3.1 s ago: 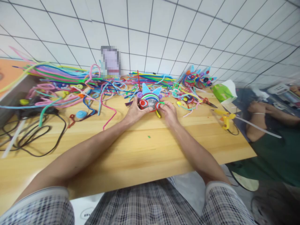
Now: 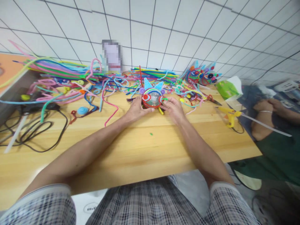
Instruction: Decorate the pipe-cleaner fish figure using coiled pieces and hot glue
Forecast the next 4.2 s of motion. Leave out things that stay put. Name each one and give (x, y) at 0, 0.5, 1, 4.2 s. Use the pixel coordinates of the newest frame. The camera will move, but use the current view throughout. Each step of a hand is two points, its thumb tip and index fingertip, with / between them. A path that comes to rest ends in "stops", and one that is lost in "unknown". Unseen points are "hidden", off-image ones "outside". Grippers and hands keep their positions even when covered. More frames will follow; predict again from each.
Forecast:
small green V-shaped pipe-cleaner piece: (165, 99) (169, 97) (160, 101) (154, 102)
right hand: (162, 101)/(166, 102) (166, 98)/(170, 99) (159, 102)/(162, 101) (158, 104)/(153, 102)

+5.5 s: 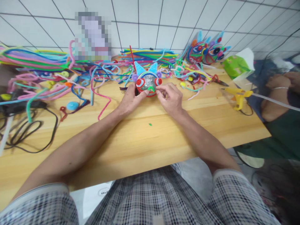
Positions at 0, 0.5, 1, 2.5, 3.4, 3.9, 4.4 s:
right hand: (158, 90)/(155, 89) (155, 93)/(150, 89) (155, 93)/(150, 90) (154, 91)/(148, 89) stops

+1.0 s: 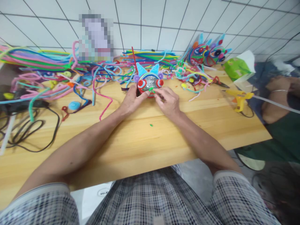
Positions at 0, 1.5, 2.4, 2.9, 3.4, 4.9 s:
small green V-shaped pipe-cleaner piece: (151, 89) (150, 90) (151, 89) (151, 89) (151, 90) (173, 115)
right hand: (156, 94)/(151, 91) (156, 92)/(149, 90) (158, 92)/(150, 88) (157, 91)/(150, 88) (157, 92)/(149, 88) (234, 100)/(252, 103)

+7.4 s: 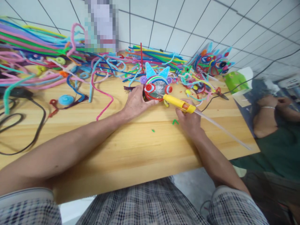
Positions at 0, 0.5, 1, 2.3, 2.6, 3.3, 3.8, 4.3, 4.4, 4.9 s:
small green V-shaped pipe-cleaner piece: (175, 121) (175, 121) (175, 121) (175, 121) (175, 121) (175, 121) (175, 121) (174, 121) (174, 118) (160, 96)
yellow hot glue gun: (180, 104) (181, 105) (181, 104) (235, 93) (240, 109) (235, 109) stops
left hand: (158, 102)/(149, 91) (158, 102)/(149, 91) (158, 102)/(150, 91) (158, 101)/(148, 91) (157, 101)/(149, 91) (157, 101)/(150, 90) (157, 101)/(148, 91) (157, 101)/(145, 86) (157, 100)/(144, 86) (159, 101)/(155, 79)
right hand: (178, 107)/(176, 103) (179, 107)/(176, 102) (179, 107)/(176, 101) (212, 96)/(212, 95) (230, 110)/(230, 111) (228, 113)/(228, 115) (202, 122)/(202, 119) (177, 121)/(177, 123) (176, 117)/(177, 119) (164, 97)/(163, 98)

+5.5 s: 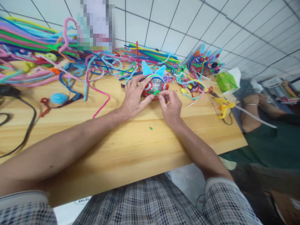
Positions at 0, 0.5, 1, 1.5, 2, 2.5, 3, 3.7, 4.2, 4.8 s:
right hand: (160, 95)/(159, 95) (159, 95)/(157, 94) (162, 95)/(158, 94) (161, 98)/(155, 95) (159, 99)/(154, 94) (158, 99)/(154, 92) (162, 98)/(160, 89) (162, 99)/(158, 92) (157, 100)/(153, 91) (160, 98)/(155, 94)

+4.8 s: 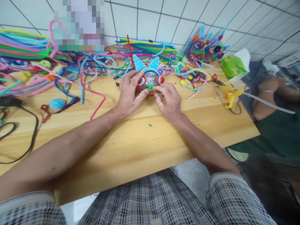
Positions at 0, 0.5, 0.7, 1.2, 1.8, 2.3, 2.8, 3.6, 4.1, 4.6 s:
right hand: (156, 93)/(151, 89) (155, 95)/(149, 87) (155, 94)/(149, 87) (157, 92)/(148, 87) (155, 94)/(147, 87) (154, 95)/(148, 87) (154, 96)/(147, 86) (154, 97)/(148, 87) (154, 97)/(147, 87) (161, 92)/(160, 89)

